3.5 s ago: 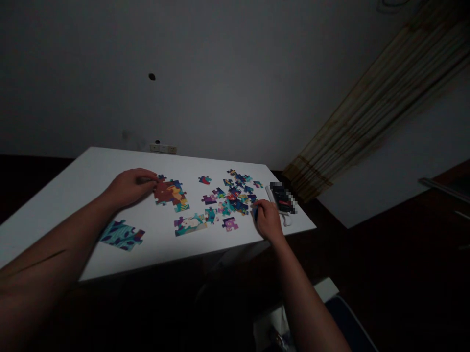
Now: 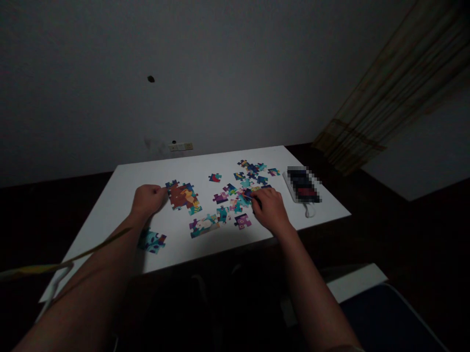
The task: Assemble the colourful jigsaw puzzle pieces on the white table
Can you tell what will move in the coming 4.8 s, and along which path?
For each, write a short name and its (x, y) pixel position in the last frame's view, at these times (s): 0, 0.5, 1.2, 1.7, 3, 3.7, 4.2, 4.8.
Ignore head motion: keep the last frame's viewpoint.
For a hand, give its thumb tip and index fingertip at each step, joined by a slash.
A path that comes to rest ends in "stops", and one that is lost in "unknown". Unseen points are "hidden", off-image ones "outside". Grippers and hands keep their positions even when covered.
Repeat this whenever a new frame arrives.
turquoise puzzle piece: hidden hidden (245, 202) (232, 199) (187, 218) (266, 196) hidden hidden
right hand: (254, 200)/(249, 197) (250, 205)/(243, 203) (245, 206)/(245, 198) (234, 202)/(237, 196) (186, 219)/(195, 215) (272, 196)/(269, 192) (267, 196)/(263, 192) (262, 198)/(258, 191)

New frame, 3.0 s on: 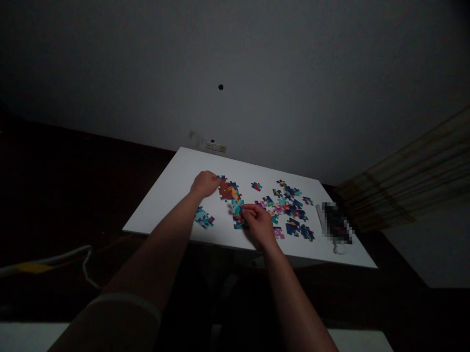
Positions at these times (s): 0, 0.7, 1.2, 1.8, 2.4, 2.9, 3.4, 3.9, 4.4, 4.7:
teal leaf-pattern puzzle section: (204, 218) (204, 218) (204, 218) (204, 218) (204, 218) (204, 218) (204, 218) (201, 219) (210, 229) (213, 234)
turquoise puzzle piece: (237, 208) (301, 216) hidden hidden hidden hidden hidden hidden hidden hidden
right hand: (239, 209)/(241, 208) (309, 219)/(303, 214) (301, 217)/(296, 212) (295, 217)/(292, 210) (295, 216)/(295, 210) (296, 216)/(296, 211) (298, 217)/(296, 214) stops

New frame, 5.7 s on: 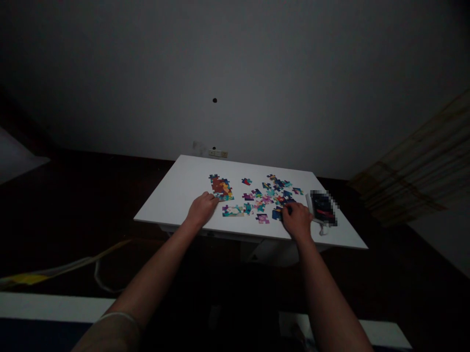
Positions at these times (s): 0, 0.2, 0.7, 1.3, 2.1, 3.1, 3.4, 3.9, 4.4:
brown and orange puzzle section: (221, 187) (221, 187) (221, 187) (221, 187) (220, 189) (215, 191) (211, 191) (206, 191) (207, 188)
left hand: (214, 202)/(217, 204) (216, 202)/(217, 205) (216, 201)/(219, 201) (218, 205)/(219, 202) (217, 195)/(217, 185) (211, 204)/(220, 195) (210, 202)/(215, 198) (208, 199)/(212, 197) (212, 196)/(213, 189)
right hand: (286, 208)/(284, 207) (285, 208)/(284, 207) (241, 203)/(235, 196) (229, 204)/(224, 199) (274, 210)/(268, 207) (275, 210)/(270, 211) (277, 209)/(272, 210) unknown

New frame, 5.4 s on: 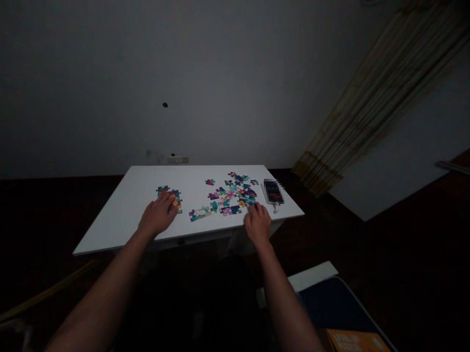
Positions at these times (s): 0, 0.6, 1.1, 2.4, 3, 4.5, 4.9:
right hand: (248, 215)/(247, 207) (251, 224)/(246, 220) (249, 208)/(248, 203) (247, 202)/(247, 194) (244, 185)/(242, 182) (247, 202)/(246, 196) (246, 214)/(252, 204)

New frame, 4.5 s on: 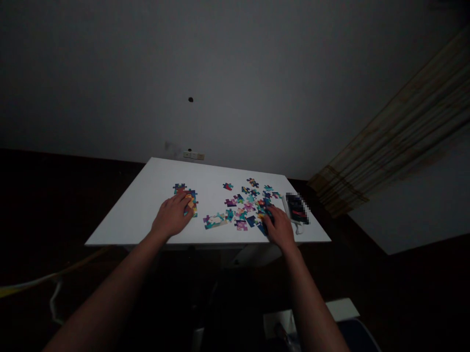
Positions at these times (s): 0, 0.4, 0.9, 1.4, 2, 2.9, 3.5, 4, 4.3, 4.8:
teal and purple puzzle piece: hidden hidden hidden (277, 195) (274, 193) (270, 191) (194, 208) (198, 210) stops
right hand: (266, 214)/(265, 206) (263, 227)/(270, 216) (262, 226)/(270, 216) (261, 226)/(269, 215) (276, 195)/(275, 190) (273, 194)/(272, 188) (198, 204)/(198, 203) (201, 207)/(200, 208) (202, 209)/(201, 208) (218, 191)/(217, 191)

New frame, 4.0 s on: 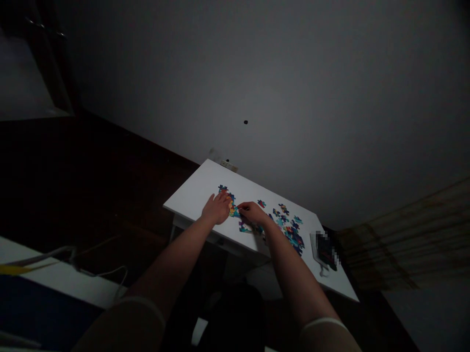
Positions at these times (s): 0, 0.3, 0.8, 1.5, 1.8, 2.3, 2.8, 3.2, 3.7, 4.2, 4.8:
purple and aqua edge piece: (242, 226) (242, 226) (242, 226) (242, 226) (242, 226) (242, 225) (241, 218) stops
left hand: (229, 206)/(232, 199) (230, 206)/(232, 199) (233, 206)/(232, 199) (230, 205)/(228, 203) (230, 209)/(229, 209) (230, 217)/(234, 211) (231, 215)/(233, 214) stops
right hand: (238, 211)/(236, 211) (238, 213)/(236, 212) (257, 203)/(255, 203) (297, 242)/(297, 252) (296, 243)/(297, 255) (244, 231)/(243, 219) (244, 225)/(240, 216) (242, 221)/(237, 214) (249, 225)/(244, 213) (253, 226)/(249, 217) (251, 228)/(247, 216)

